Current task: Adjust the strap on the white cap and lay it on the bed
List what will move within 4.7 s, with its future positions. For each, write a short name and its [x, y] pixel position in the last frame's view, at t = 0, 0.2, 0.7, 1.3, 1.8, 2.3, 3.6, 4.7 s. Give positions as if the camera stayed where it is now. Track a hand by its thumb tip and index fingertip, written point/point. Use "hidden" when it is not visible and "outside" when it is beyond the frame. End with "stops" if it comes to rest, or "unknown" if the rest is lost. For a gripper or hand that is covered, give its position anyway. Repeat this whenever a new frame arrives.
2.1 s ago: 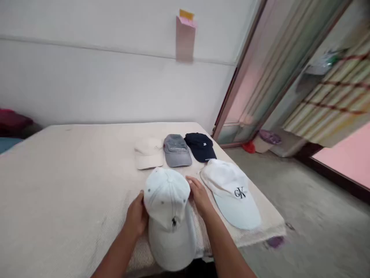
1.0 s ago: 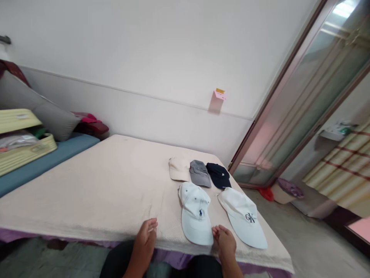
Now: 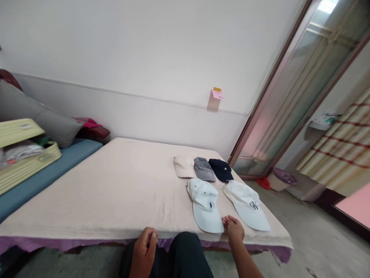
left hand: [156, 234]/[159, 237] [171, 231]/[173, 234] [194, 231]/[195, 237] [182, 218]/[182, 226] [177, 216]/[175, 224] [176, 215]/[173, 224] [173, 199]/[172, 208] [171, 184]/[172, 192]
right hand: [225, 217]/[229, 216] [226, 217]/[229, 216] [230, 219]/[230, 218] [222, 216]/[221, 215] [192, 219]/[191, 217] [192, 220]/[191, 217] [178, 204]/[178, 202] [172, 193]/[171, 192]

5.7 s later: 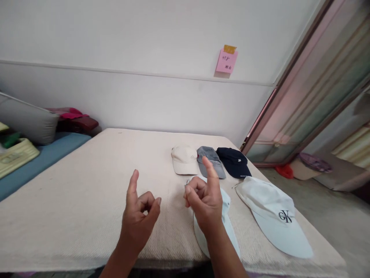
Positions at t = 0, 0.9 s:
left hand: [160, 200]/[134, 173] [164, 196]/[143, 168]

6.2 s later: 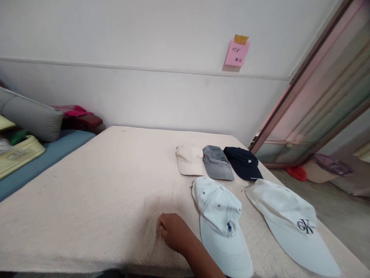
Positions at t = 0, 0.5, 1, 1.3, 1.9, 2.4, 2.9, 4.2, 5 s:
white cap with navy polo logo: [222, 223] [222, 223] [222, 223] [222, 223] [200, 230] [164, 241] [155, 259] [160, 258] [161, 259]
right hand: [163, 226]/[161, 229] [163, 226]/[162, 230] [177, 211]/[172, 210] [229, 191]/[229, 186] [213, 198]/[211, 196] [184, 225]/[177, 222] [173, 199]/[166, 203] [175, 199]/[174, 200] [168, 206]/[166, 211]

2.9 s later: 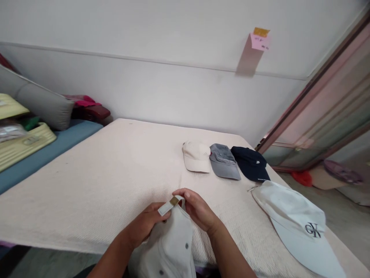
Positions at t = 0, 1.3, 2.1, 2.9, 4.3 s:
white cap with navy polo logo: [168, 247] [171, 247] [173, 247] [171, 244] [161, 230]
left hand: [170, 210]/[175, 207] [173, 205]/[175, 211] [177, 198]/[175, 207] [173, 202]/[177, 202] [151, 182]/[156, 182]
right hand: [185, 192]/[177, 196] [184, 193]/[183, 194] [177, 199]/[176, 203] [185, 191]/[182, 194] [181, 195]/[175, 198]

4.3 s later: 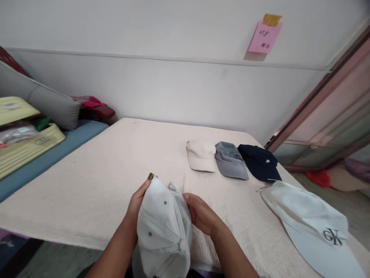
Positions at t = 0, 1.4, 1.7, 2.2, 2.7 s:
white cap with navy polo logo: [164, 230] [191, 227] [172, 220] [174, 218] [147, 217]
left hand: [154, 182]/[158, 182] [170, 221]/[178, 216] [150, 201]/[146, 204] [148, 209]/[153, 204] [125, 188]/[126, 191]

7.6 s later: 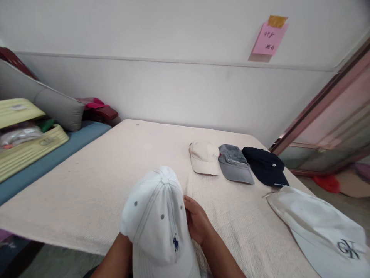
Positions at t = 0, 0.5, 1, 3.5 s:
white cap with navy polo logo: [160, 228] [149, 227] [167, 202] [111, 190]
right hand: [180, 200]/[176, 200] [174, 210]/[165, 212] [186, 192]/[181, 191] [161, 207]/[160, 205]

